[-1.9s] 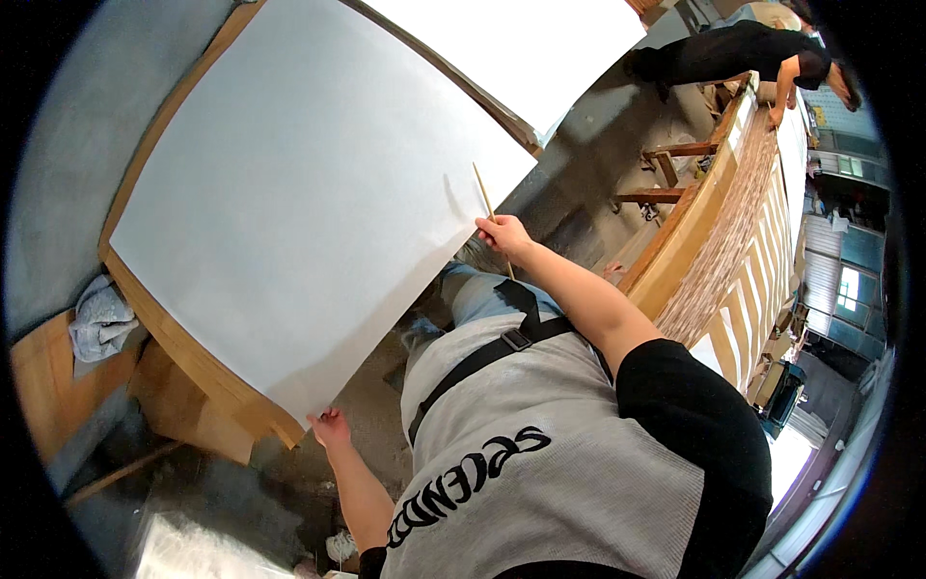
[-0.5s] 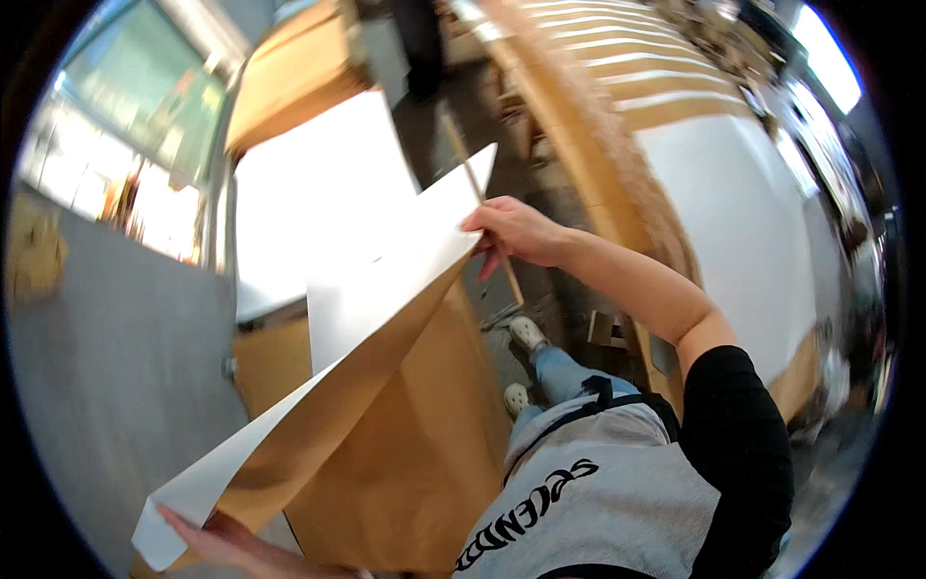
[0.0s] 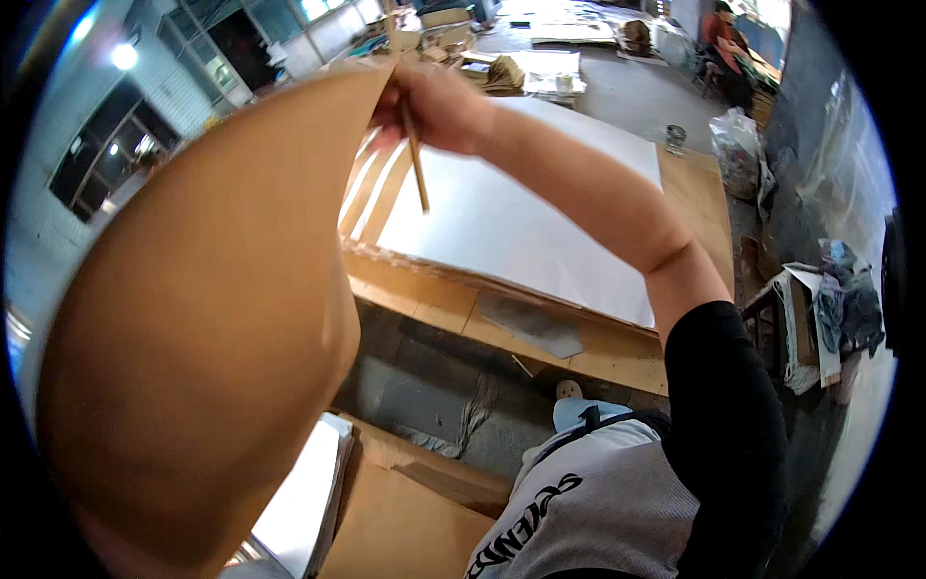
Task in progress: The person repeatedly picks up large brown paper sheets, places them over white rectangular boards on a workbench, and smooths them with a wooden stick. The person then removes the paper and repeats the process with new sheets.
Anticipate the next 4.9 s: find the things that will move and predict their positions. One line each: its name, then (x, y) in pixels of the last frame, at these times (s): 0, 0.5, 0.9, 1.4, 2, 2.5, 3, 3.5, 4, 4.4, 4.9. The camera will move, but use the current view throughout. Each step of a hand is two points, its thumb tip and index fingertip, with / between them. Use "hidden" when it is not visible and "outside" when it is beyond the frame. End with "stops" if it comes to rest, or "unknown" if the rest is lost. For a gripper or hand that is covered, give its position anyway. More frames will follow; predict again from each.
thin wooden stick: (409, 127) (654, 193) (731, 233) (657, 336) (660, 346) (667, 349) (669, 350) (665, 349) (665, 347) (653, 351) (667, 335)
white sheet with brown paper backing sheets: (210, 318) outside (566, 131) (557, 212) (560, 211) (555, 217) (555, 224) (556, 225) (559, 216) (556, 223) (564, 233)
right hand: (383, 60)/(370, 91) (787, 45)/(770, 28) (720, 224)/(710, 225) (660, 324)/(656, 323) (660, 333)/(658, 330) (669, 334)/(664, 334) (674, 332)/(667, 331) (670, 332)/(664, 332) (666, 335)/(663, 332) (661, 334)/(658, 331) (655, 327)/(650, 331)

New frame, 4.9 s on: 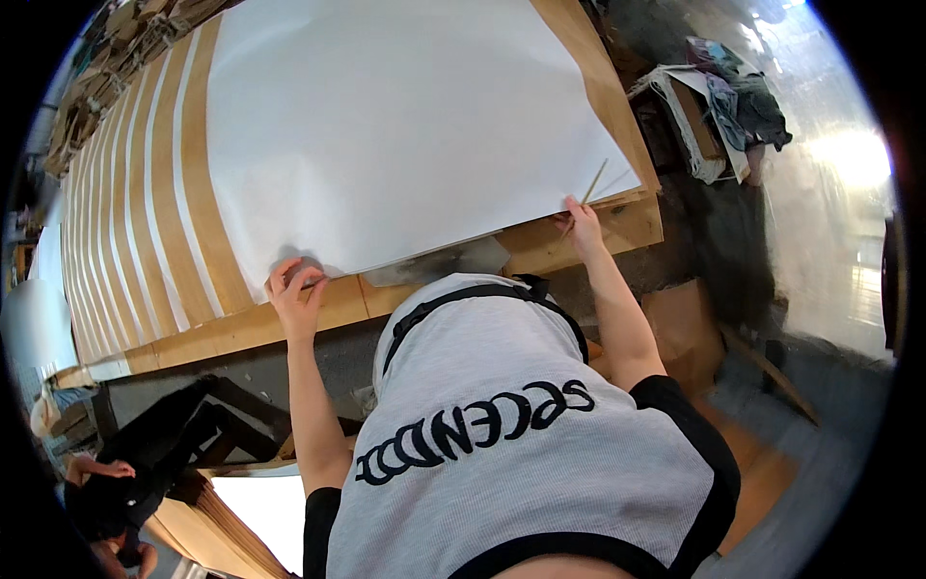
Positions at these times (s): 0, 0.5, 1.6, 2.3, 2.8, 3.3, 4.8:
thin wooden stick: (584, 200) (578, 206) (291, 207) (264, 54) (276, 23) (325, 166) (407, 83)
white sheet with brown paper backing sheets: (398, 130) (396, 127) (371, 116) stops
left hand: (323, 283)/(316, 277) (319, 285)/(313, 277) (335, 288)/(328, 281) (343, 304)/(338, 299) (348, 315)/(339, 305) (338, 309)/(329, 303) (323, 317)/(313, 312)
right hand: (568, 196)/(561, 199) (563, 206)/(556, 216) (292, 217)/(270, 205) (263, 53)/(253, 42) (267, 21)/(266, 10) (324, 175)/(301, 168) (401, 88)/(390, 71)

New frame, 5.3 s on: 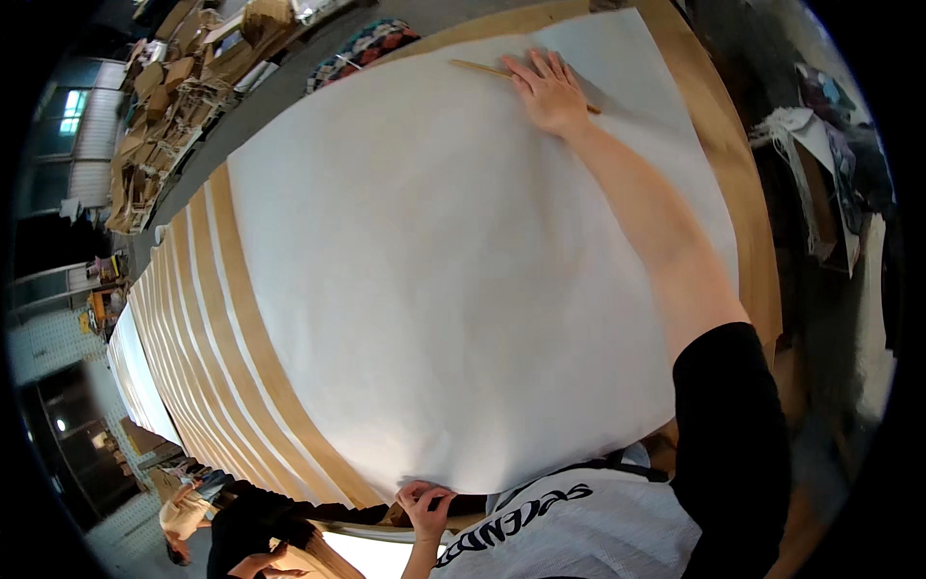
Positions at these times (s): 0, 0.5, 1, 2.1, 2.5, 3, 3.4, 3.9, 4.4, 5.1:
thin wooden stick: (525, 81) (525, 180) (358, 367) (351, 160) (552, 248) (690, 334) (680, 362) (576, 447) (605, 516) (626, 523)
left hand: (453, 496)/(445, 496) (456, 481)/(450, 481) (461, 481)/(456, 481) (460, 485)/(453, 483) (450, 474)/(442, 473) (440, 473)/(432, 471) (490, 495)/(482, 491) (617, 511)/(624, 494) (651, 504)/(654, 488) (635, 527)/(632, 521)
right hand: (520, 80)/(512, 60) (528, 183)/(519, 159) (356, 377)/(326, 376) (325, 180)/(320, 144) (523, 253)/(527, 210) (690, 340)/(695, 328) (681, 370)/(679, 361) (594, 449)/(587, 442) (611, 518)/(606, 512) (625, 526)/(623, 520)

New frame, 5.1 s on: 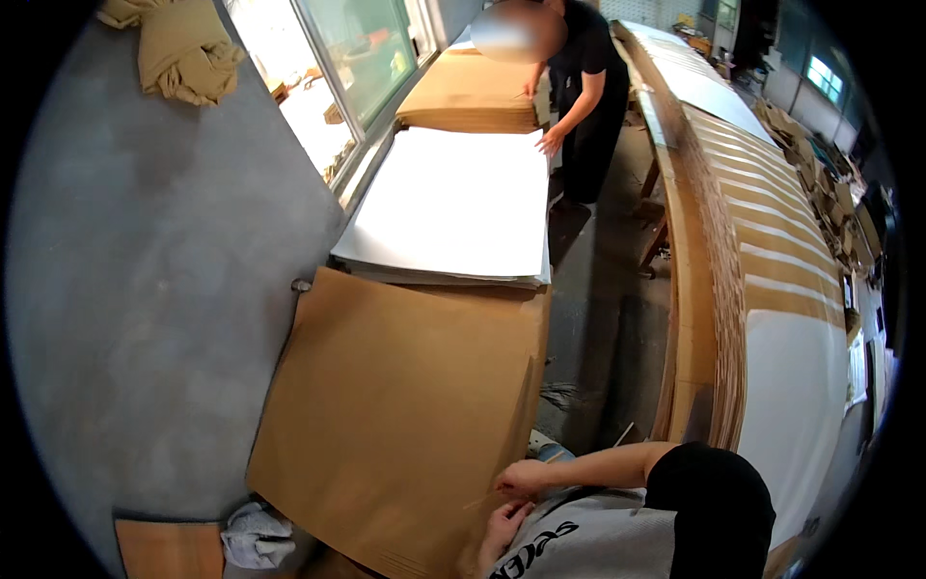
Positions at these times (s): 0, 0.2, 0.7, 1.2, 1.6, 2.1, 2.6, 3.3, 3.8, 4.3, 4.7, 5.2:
thin wooden stick: (503, 491) (526, 435) (475, 473) (426, 505) (425, 520) (390, 514) (380, 502) (420, 485) (519, 482) (543, 380) (542, 373) (535, 371)
bunch of large brown paper sheets: (398, 413) (398, 413) (398, 413) (398, 413) (398, 413) (372, 449) (371, 454) (392, 470) (415, 460) (417, 438) (413, 428) (391, 427)
left hand: (529, 506)/(531, 503) (524, 484)/(528, 478) (505, 514)/(505, 512) (455, 568)/(442, 567) (456, 570)/(441, 563) (459, 571)/(444, 563) (440, 572)/(437, 567) (416, 558)/(419, 553) (467, 521)/(475, 514) (454, 525)/(467, 519) (458, 525)/(470, 522) (470, 525)/(479, 522)
right hand: (504, 489)/(504, 487) (503, 452)/(504, 450) (500, 422)/(498, 419) (419, 510)/(413, 512) (423, 525)/(412, 526) (391, 520)/(382, 521) (374, 512)/(368, 512) (427, 487)/(422, 481) (517, 494)/(527, 484) (520, 375)/(529, 383) (524, 375)/(534, 381) (519, 363)/(526, 374)

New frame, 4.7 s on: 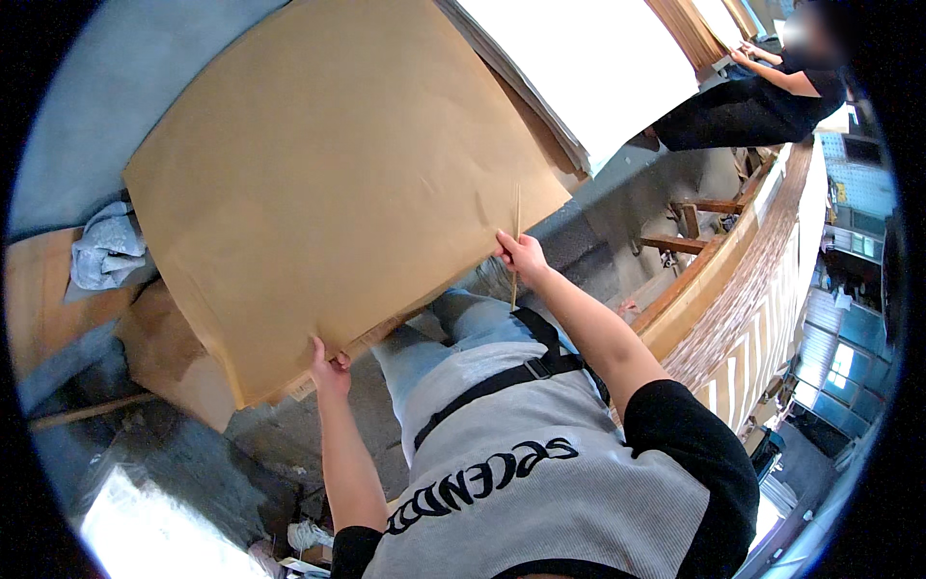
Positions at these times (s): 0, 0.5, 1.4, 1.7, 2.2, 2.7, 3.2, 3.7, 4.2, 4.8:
thin wooden stick: (517, 249) (519, 246) (497, 237) (497, 249) (534, 248) (593, 174) (524, 227) (427, 301) (328, 377) (443, 292)
bunch of large brown paper sheets: (340, 195) (321, 177) (323, 205) (335, 214) (339, 182) (336, 166) (330, 169) (287, 192) (248, 267) (251, 345)
large white sheet: (586, 65) (586, 65) (586, 65) (586, 65) (586, 65) (563, 46) (568, 30) (416, 115) (241, 251) (295, 214)
left hand: (314, 338)/(327, 339) (325, 344)/(336, 345) (301, 337)/(313, 335) (306, 336)/(318, 338) (299, 351)/(312, 352) (292, 362)/(303, 364) (305, 362)/(316, 366) (340, 345)/(351, 343) (369, 342)/(370, 334) (356, 355)/(370, 356)
right hand: (499, 233)/(502, 247) (510, 222)/(508, 240) (475, 219)/(481, 230) (477, 226)/(480, 238) (515, 214)/(514, 227) (592, 171)/(596, 170) (603, 144)/(607, 144) (365, 190)/(362, 176) (321, 383)/(307, 376) (405, 297)/(408, 298)

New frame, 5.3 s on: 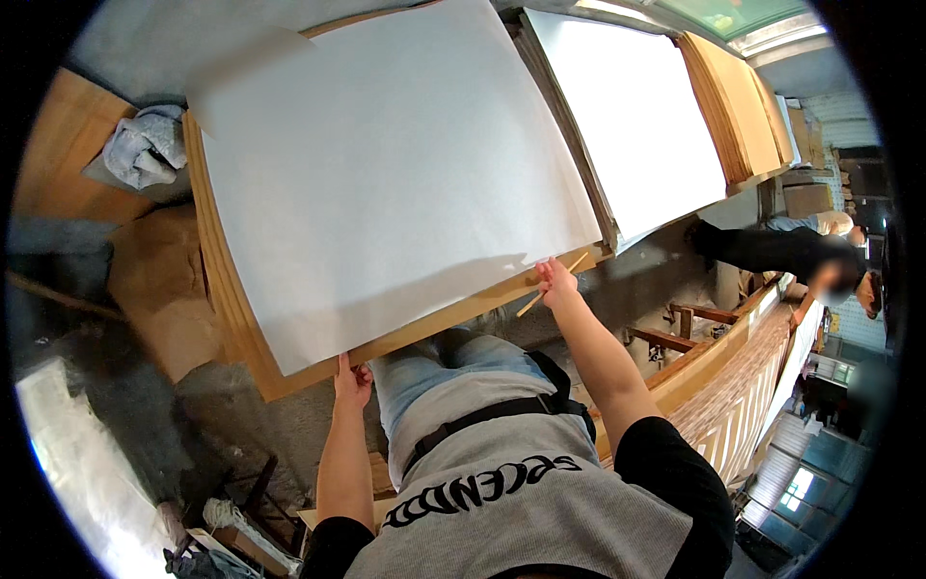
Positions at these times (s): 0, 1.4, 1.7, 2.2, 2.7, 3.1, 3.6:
thin wooden stick: (553, 284) (585, 270) (585, 280) (569, 292) (552, 305) stops
bunch of large brown paper sheets: (236, 297) (249, 304) (254, 307) (252, 312) (219, 280) (215, 264) (222, 255)
large white sheet: (398, 181) (369, 223) (375, 226) (382, 230) (397, 214) (410, 206) (424, 191)
left hand: (343, 353)/(352, 358) (303, 369)/(308, 378) (306, 369)/(313, 373) (306, 373)/(309, 376) (288, 383)/(294, 385) (283, 384)/(290, 387) (303, 363)/(316, 364)
right hand: (550, 257)/(547, 262) (574, 244)/(575, 249) (577, 255)/(577, 260) (578, 266)/(575, 271) (537, 284)/(535, 295) stops

